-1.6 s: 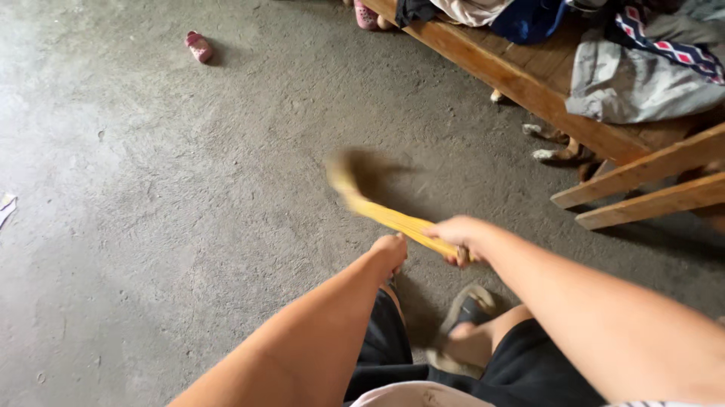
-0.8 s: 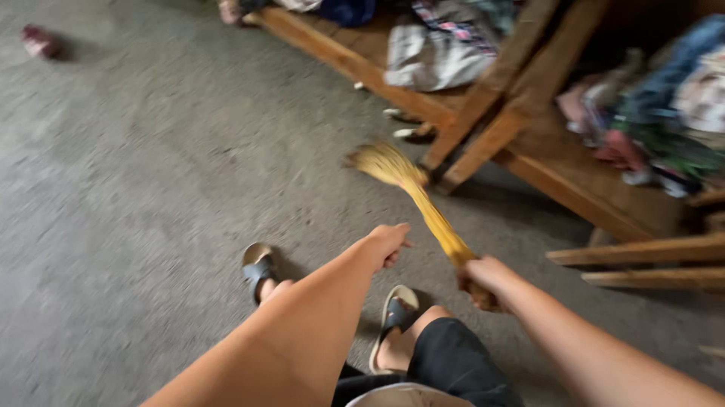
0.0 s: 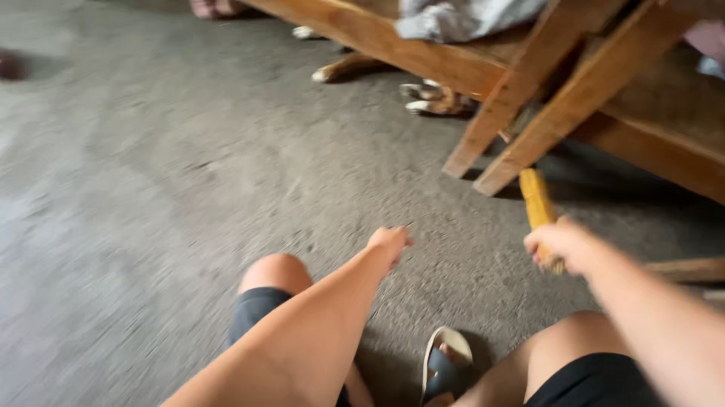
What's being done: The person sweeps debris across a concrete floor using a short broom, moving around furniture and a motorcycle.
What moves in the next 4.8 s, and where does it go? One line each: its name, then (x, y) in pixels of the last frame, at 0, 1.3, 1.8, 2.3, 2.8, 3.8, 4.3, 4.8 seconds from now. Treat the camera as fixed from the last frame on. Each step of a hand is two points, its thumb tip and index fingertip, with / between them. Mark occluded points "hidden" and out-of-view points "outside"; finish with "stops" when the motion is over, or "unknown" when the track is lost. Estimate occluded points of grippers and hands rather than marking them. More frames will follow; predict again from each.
short yellow straw broom: (535, 198) (325, 206) (405, 178) (373, 118) (272, 130) (205, 126) (339, 122) (359, 82)
left hand: (406, 233)/(411, 246) (339, 210)/(347, 240) (309, 194)/(326, 217) (282, 153)/(300, 166) (252, 183)/(272, 193) (240, 192)/(250, 202) (237, 179)/(246, 188) (248, 185)/(258, 188)
right hand: (545, 234)/(556, 227) (311, 238)/(320, 243) (415, 185)/(425, 192) (403, 110)/(397, 135) (313, 132)/(326, 132) (227, 184)/(242, 163) (293, 154)/(303, 148) (347, 81)/(350, 81)

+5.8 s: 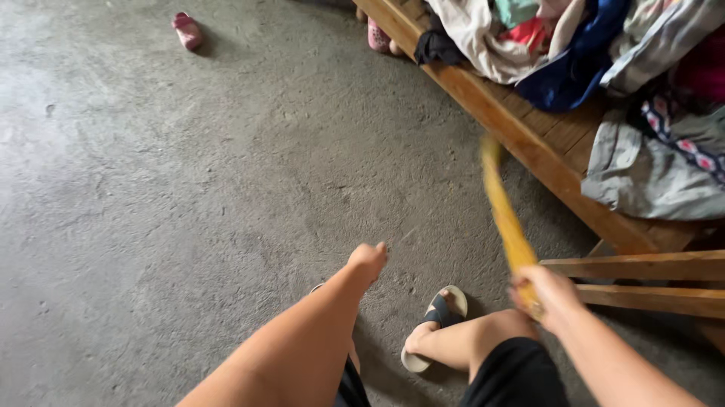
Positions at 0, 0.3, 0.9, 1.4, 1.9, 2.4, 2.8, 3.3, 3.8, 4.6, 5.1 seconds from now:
short yellow straw broom: (506, 224) (478, 262) (425, 230) (389, 296) (352, 207) (449, 226) (357, 166) (532, 232) (357, 147) (277, 163) (309, 146)
left hand: (384, 243)/(383, 263) (352, 264)/(357, 282) (338, 272)/(349, 283) (308, 292)/(311, 314) (317, 267)/(326, 279) (319, 250)/(330, 261) (372, 216)/(383, 227) (386, 206)/(397, 215) (375, 197)/(385, 206) (295, 223)/(311, 226) (251, 210)/(267, 209)
right hand: (514, 274)/(515, 278) (474, 269)/(477, 282) (486, 290)/(481, 296) (404, 301)/(408, 306) (407, 259)/(414, 272) (449, 244)/(454, 254) (429, 184)/(440, 201) (519, 212)/(520, 223) (416, 156)/(428, 175) (308, 151)/(304, 159) (334, 143)/(349, 162)

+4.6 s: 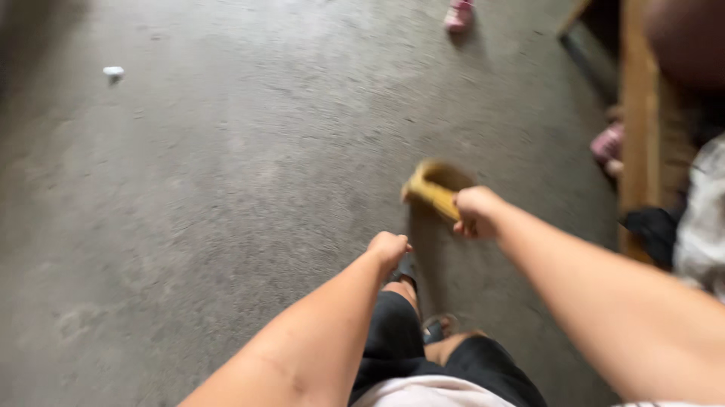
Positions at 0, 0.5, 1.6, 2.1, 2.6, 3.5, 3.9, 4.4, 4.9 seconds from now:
short yellow straw broom: (431, 192) (465, 207) (509, 223) (417, 110) (531, 365) outside (441, 284) (343, 85) (418, 223)
left hand: (401, 239)/(407, 251) (384, 205)/(393, 213) (433, 213)/(459, 226) (452, 277)/(478, 272) (491, 302)/(500, 311) (499, 331)/(521, 330) (484, 320)/(505, 312) (422, 206)/(443, 202) (392, 182)/(409, 189)
right hand: (459, 205)/(451, 208) (484, 224)/(480, 246) (518, 201)/(530, 202) (436, 120)/(443, 112) (536, 300)/(545, 294) (530, 322)/(534, 317) (434, 231)/(445, 211) (361, 88)/(381, 69) (408, 156)/(405, 152)

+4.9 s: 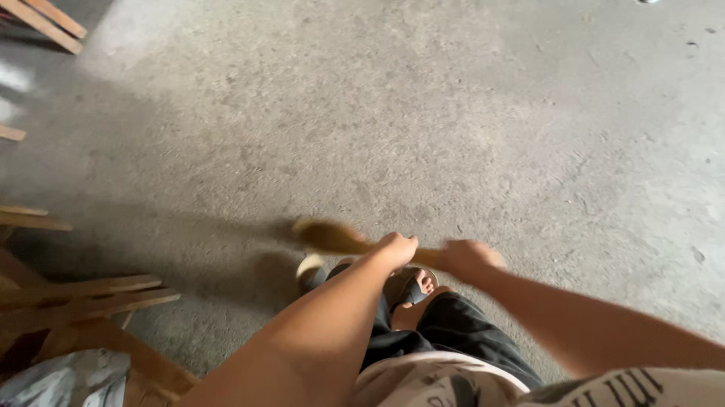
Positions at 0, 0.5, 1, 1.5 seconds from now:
short yellow straw broom: (368, 246) (558, 168) (288, 159) (508, 112)
left hand: (418, 237)/(408, 253) (384, 221)/(383, 236) (352, 180)/(356, 195) (328, 150)/(329, 178)
right hand: (437, 256)/(444, 257) (543, 179)/(571, 212) (359, 179)/(354, 164) (509, 104)/(518, 99)

